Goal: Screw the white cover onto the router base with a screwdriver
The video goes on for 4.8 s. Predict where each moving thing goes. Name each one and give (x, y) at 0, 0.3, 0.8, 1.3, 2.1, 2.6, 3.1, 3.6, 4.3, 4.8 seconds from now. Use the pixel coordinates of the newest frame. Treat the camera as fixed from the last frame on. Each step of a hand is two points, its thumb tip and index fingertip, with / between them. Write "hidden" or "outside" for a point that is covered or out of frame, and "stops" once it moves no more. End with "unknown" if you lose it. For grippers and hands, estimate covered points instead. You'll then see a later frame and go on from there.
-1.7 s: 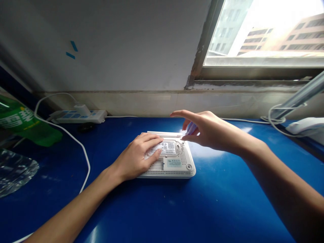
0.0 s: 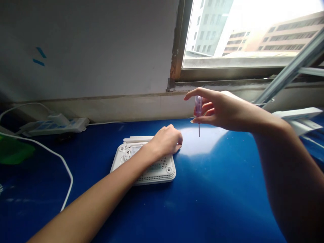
white router: (144, 161) (144, 161) (148, 161) (148, 156) (149, 153) stops
small screwdriver with clear purple handle: (198, 112) (202, 112) (185, 125) (168, 150) (173, 152) (172, 147) (171, 147) (169, 148) (173, 148) (173, 147)
left hand: (178, 145)/(182, 146) (179, 145)/(182, 145) (148, 189)/(157, 150) (149, 182)/(152, 147) (149, 176)/(151, 146) stops
right hand: (194, 120)/(185, 103) (196, 120)/(188, 101) (174, 135)/(184, 105) (164, 158)/(167, 136) (166, 153)/(160, 142) (165, 148)/(151, 126) (167, 148)/(143, 134) (168, 150)/(138, 138) (159, 152)/(153, 147) (162, 149)/(149, 143)

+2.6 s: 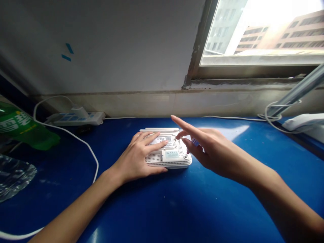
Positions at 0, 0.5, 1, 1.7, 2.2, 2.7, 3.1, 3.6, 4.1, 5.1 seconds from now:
right hand: (186, 144)/(173, 122) (186, 145)/(164, 129) (188, 147)/(161, 133) (180, 148)/(173, 142) (183, 145)/(169, 139) (184, 144)/(169, 137) (183, 146)/(170, 138) (184, 151)/(166, 138) (182, 151)/(171, 143) (187, 150)/(168, 140)

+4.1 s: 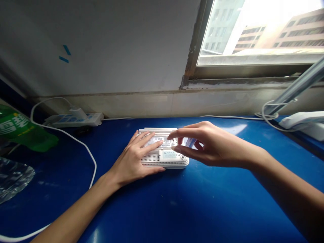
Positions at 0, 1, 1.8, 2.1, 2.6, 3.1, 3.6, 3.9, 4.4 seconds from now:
right hand: (179, 150)/(168, 142) (184, 149)/(166, 139) (184, 148)/(167, 141) (178, 146)/(170, 143) (182, 149)/(167, 140) (184, 150)/(167, 139) (183, 152)/(171, 141) (186, 150)/(170, 139) (189, 146)/(175, 128)

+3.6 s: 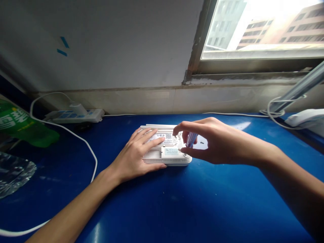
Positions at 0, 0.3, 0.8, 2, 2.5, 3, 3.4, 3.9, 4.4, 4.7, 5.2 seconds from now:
small screwdriver with clear purple handle: (191, 140) (190, 140) (195, 133) (223, 129) (224, 126) (220, 125) (220, 125) (221, 124) (209, 115) (205, 115) (211, 116)
small black screw: hidden hidden (186, 154) hidden hidden (202, 148) (204, 147) (206, 147) (209, 148) stops
right hand: (186, 149)/(173, 137) (189, 147)/(172, 135) (192, 143)/(178, 125) (220, 132)/(205, 119) (223, 133)/(213, 120) (219, 131)/(207, 117) (219, 130)/(207, 117) (219, 130)/(208, 116) (207, 122)/(200, 103) (199, 122)/(201, 101) (203, 120)/(215, 98)

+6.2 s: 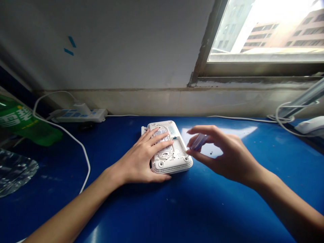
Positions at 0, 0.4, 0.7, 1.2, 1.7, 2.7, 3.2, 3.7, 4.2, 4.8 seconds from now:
small screwdriver with clear purple handle: (197, 142) (191, 149) (194, 151) (197, 147) (194, 146) (193, 145) (190, 144) (193, 146) (193, 146) (195, 149)
right hand: (189, 150)/(187, 135) (179, 144)/(190, 149) (189, 153)/(170, 141) (186, 146)/(171, 135) (181, 147)/(172, 138) (182, 147)/(163, 132) (182, 146)/(165, 137) (185, 147)/(164, 134) (187, 149)/(166, 140) (187, 152)/(164, 142)

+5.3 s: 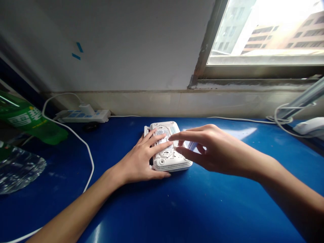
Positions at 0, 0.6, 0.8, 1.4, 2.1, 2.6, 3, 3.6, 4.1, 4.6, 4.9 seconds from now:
right hand: (182, 149)/(168, 143) (184, 145)/(167, 138) (187, 148)/(166, 137) (182, 145)/(170, 142) (186, 148)/(165, 131) (184, 147)/(169, 142) (182, 144)/(167, 134) (189, 149)/(164, 134) (191, 150)/(164, 130) (189, 150)/(163, 133) (180, 147)/(168, 145)

